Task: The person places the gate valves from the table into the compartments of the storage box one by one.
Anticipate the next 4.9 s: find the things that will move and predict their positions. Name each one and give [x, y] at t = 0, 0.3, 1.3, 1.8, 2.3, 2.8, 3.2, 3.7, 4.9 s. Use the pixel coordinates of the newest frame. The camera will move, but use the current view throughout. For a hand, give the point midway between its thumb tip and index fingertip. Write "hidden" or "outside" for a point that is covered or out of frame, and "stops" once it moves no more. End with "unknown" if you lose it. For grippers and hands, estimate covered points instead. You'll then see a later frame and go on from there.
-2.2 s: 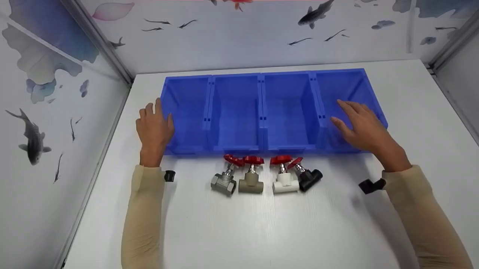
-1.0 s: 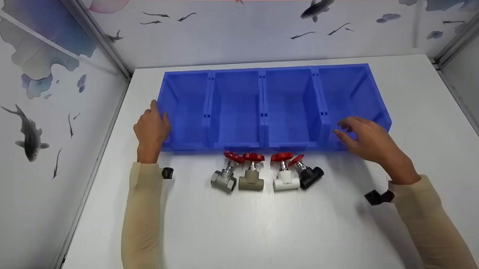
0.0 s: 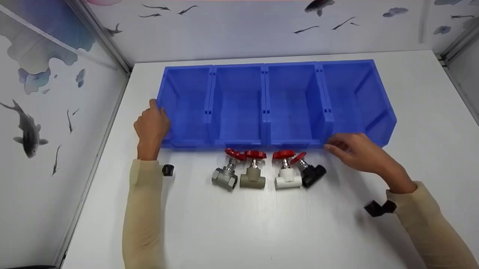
right hand: [327, 149] [320, 156] [312, 158] [312, 158] [310, 160] [307, 164] [306, 168] stops

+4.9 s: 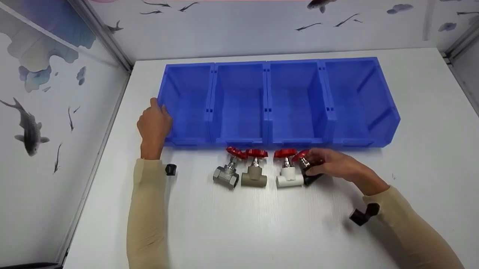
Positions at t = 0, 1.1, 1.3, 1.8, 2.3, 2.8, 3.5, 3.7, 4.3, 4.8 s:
black valve with red handwheel: [309, 167] [312, 165] [312, 165] [311, 164] [312, 163] [315, 160] [324, 151] [327, 147] [335, 136] [341, 128]
right hand: [308, 169] [310, 165] [310, 165] [309, 165] [309, 162] [312, 161] [321, 151] [323, 148] [332, 136] [337, 128]

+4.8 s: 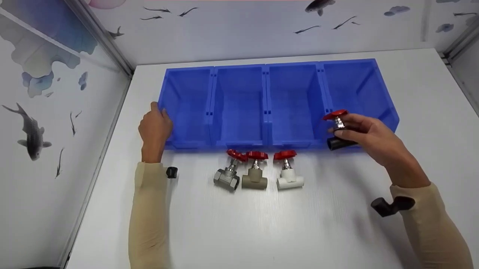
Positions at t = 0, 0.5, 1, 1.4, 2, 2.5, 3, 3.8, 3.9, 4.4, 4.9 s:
black valve with red handwheel: [341, 129] [349, 122] [355, 118] [356, 116] [355, 112] [351, 111] [349, 112] stops
right hand: [336, 130] [344, 122] [350, 116] [352, 113] [349, 109] [345, 107] stops

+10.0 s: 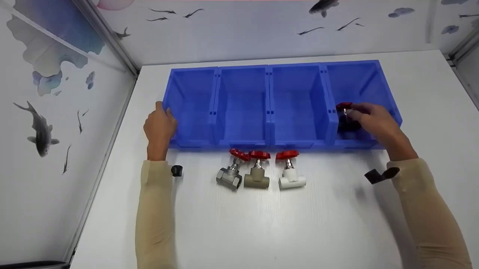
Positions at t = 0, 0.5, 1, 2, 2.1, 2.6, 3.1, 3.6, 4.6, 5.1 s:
right hand: [349, 109] [352, 107] [340, 118] [311, 147] [310, 149] [304, 157] [299, 162] [297, 164] [297, 166] [293, 167]

